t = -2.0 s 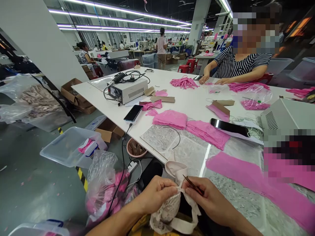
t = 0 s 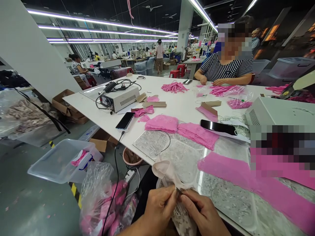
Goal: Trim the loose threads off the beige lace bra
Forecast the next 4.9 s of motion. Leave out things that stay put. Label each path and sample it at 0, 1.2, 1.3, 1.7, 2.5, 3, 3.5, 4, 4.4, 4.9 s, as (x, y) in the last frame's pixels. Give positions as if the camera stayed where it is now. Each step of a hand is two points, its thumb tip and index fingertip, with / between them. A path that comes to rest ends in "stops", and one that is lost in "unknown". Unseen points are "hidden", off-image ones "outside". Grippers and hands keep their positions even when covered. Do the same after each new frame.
black thread snips: (182, 193) (190, 191) (190, 191) (198, 184) (185, 193) (188, 191) (189, 186) (186, 182) (190, 186) (192, 187)
left hand: (176, 192)/(180, 202) (179, 190)/(178, 202) (180, 189)/(178, 201) (178, 187)/(178, 199) (182, 190)/(188, 199) (180, 187)/(181, 201) (180, 189)/(174, 201) (180, 189)/(174, 201) (176, 193)/(177, 202) (177, 191)/(180, 199)
right hand: (181, 196)/(179, 209) (180, 188)/(181, 197) (181, 187)/(183, 198) (192, 187)/(185, 181) (185, 198)/(184, 210) (189, 190)/(186, 204) (180, 186)/(183, 195) (178, 187)/(185, 193) (178, 188)/(187, 198) (180, 189)/(183, 197)

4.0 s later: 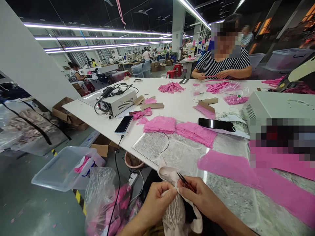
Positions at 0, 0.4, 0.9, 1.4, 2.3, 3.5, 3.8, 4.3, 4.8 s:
beige lace bra: (176, 202) (174, 202) (176, 202) (178, 199) (180, 198) (186, 192) (185, 191) (182, 188) (173, 185)
black thread snips: (186, 182) (189, 186) (192, 187) (196, 181) (214, 191) (206, 199) (206, 182) (209, 180) (218, 172)
left hand: (180, 189)/(174, 202) (176, 194)/(178, 203) (177, 192)/(181, 200) (178, 192)/(181, 201) (177, 200)/(182, 202) (181, 177)/(186, 178) (183, 183)/(187, 176) (174, 178)/(180, 174) (161, 175)/(168, 167)
right hand: (177, 188)/(185, 194) (178, 189)/(187, 198) (179, 190)/(184, 198) (189, 182)/(182, 180) (203, 185)/(199, 181) (191, 196)/(192, 205) (191, 181)/(201, 195) (195, 177)/(202, 192) (202, 170)/(195, 170)

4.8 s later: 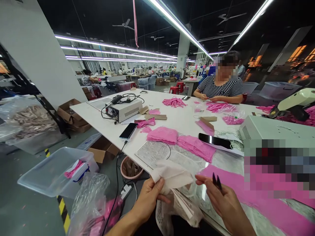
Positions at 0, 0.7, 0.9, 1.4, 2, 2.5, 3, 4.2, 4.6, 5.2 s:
beige lace bra: (176, 191) (166, 206) (160, 207) (160, 214) (155, 213) (153, 128) (158, 157) (162, 154) (166, 156) (166, 155)
black thread snips: (217, 183) (164, 158) (173, 146) (185, 140) (172, 165) (206, 127) (205, 172) (181, 171) (180, 148) (182, 151)
left hand: (166, 179)/(171, 174) (160, 202)/(173, 198) (157, 200)/(168, 199) (156, 199)/(166, 200) (146, 232)/(144, 230) (141, 135)/(149, 129) (150, 168)/(157, 163) (155, 162)/(163, 157) (160, 163)/(166, 161) (160, 164)/(166, 163)
right hand: (203, 179)/(196, 181) (153, 174)/(149, 162) (159, 157)/(154, 148) (170, 148)/(169, 151) (169, 181)/(172, 178) (198, 128)/(194, 128) (204, 168)/(196, 168) (190, 168)/(171, 160) (175, 150)/(174, 146) (178, 152)/(180, 154)

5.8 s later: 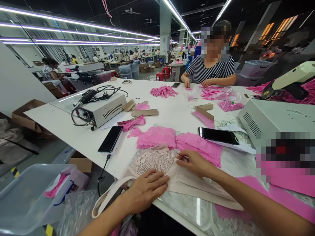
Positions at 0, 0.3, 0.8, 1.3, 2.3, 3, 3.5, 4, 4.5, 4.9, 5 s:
beige lace bra: (165, 170) (164, 170) (166, 176) (169, 175) (171, 176) (169, 171) stops
black thread snips: (183, 158) (186, 155) (186, 155) (191, 155) (190, 154) (189, 156) (188, 160) (190, 168) (190, 182) (192, 179) (195, 181)
left hand: (159, 189)/(169, 187) (161, 187)/(171, 186) (174, 165)/(175, 169) (171, 165)/(174, 166) (171, 165)/(171, 167) (173, 189)/(176, 187) (170, 191)/(177, 189) (169, 194)/(178, 189) (165, 196)/(175, 189) (165, 197)/(177, 186) (166, 197)/(176, 186)
right hand: (177, 161)/(181, 164) (177, 160)/(184, 163) (176, 162)/(183, 162) (180, 163)/(184, 165) (178, 157)/(186, 162) (181, 158)/(189, 163) (182, 161)/(190, 166) (189, 166)/(178, 161) (195, 173)/(177, 171) (199, 172)/(179, 168) (200, 173)/(179, 168)

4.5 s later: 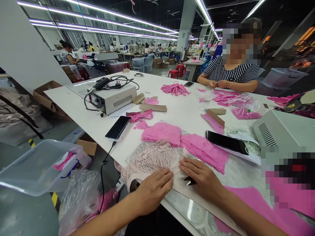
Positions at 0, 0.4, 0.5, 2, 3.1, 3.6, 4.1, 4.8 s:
black thread snips: (190, 181) (192, 178) (195, 180) (193, 178) (199, 170) (196, 178) (196, 169) (193, 170)
left hand: (163, 189)/(174, 184) (163, 189)/(176, 181) (164, 189)/(176, 181) (166, 179)/(172, 174) (159, 183)/(169, 181) (160, 184)/(169, 185) (158, 181)/(169, 185) (159, 185)/(171, 183)
right hand: (197, 173)/(178, 167) (201, 173)/(181, 165) (202, 174)/(181, 165) (199, 172)/(179, 163) (202, 170)/(182, 160) (200, 172)/(183, 169) (197, 167)/(184, 164) (190, 169)/(184, 169)

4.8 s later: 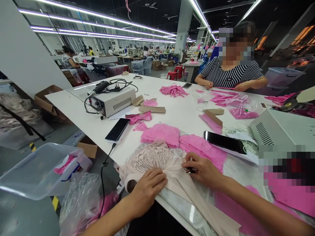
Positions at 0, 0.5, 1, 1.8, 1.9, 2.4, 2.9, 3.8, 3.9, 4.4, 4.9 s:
beige lace bra: (169, 170) (165, 170) (162, 171) (160, 178) (160, 178) (150, 201) (164, 230) outside outside outside outside
black thread snips: (191, 170) (185, 164) (183, 169) (186, 165) (187, 166) (197, 193) (219, 221) (201, 223) (194, 227) (196, 226) outside
left hand: (158, 185)/(169, 183) (156, 184)/(167, 183) (155, 179)/(163, 178) (166, 174)/(172, 161) (165, 173)/(171, 164) (164, 181)/(161, 184) (176, 206)/(172, 210) (178, 226)/(181, 229) (176, 228)/(180, 231) outside/(165, 233) outside
right hand: (188, 169)/(182, 169) (183, 165)/(182, 165) (184, 168)/(180, 170) (179, 163)/(174, 164) (179, 163)/(173, 164) (190, 178)/(177, 180) (207, 205)/(198, 209) outside outside (176, 224)/outside (171, 235)/outside

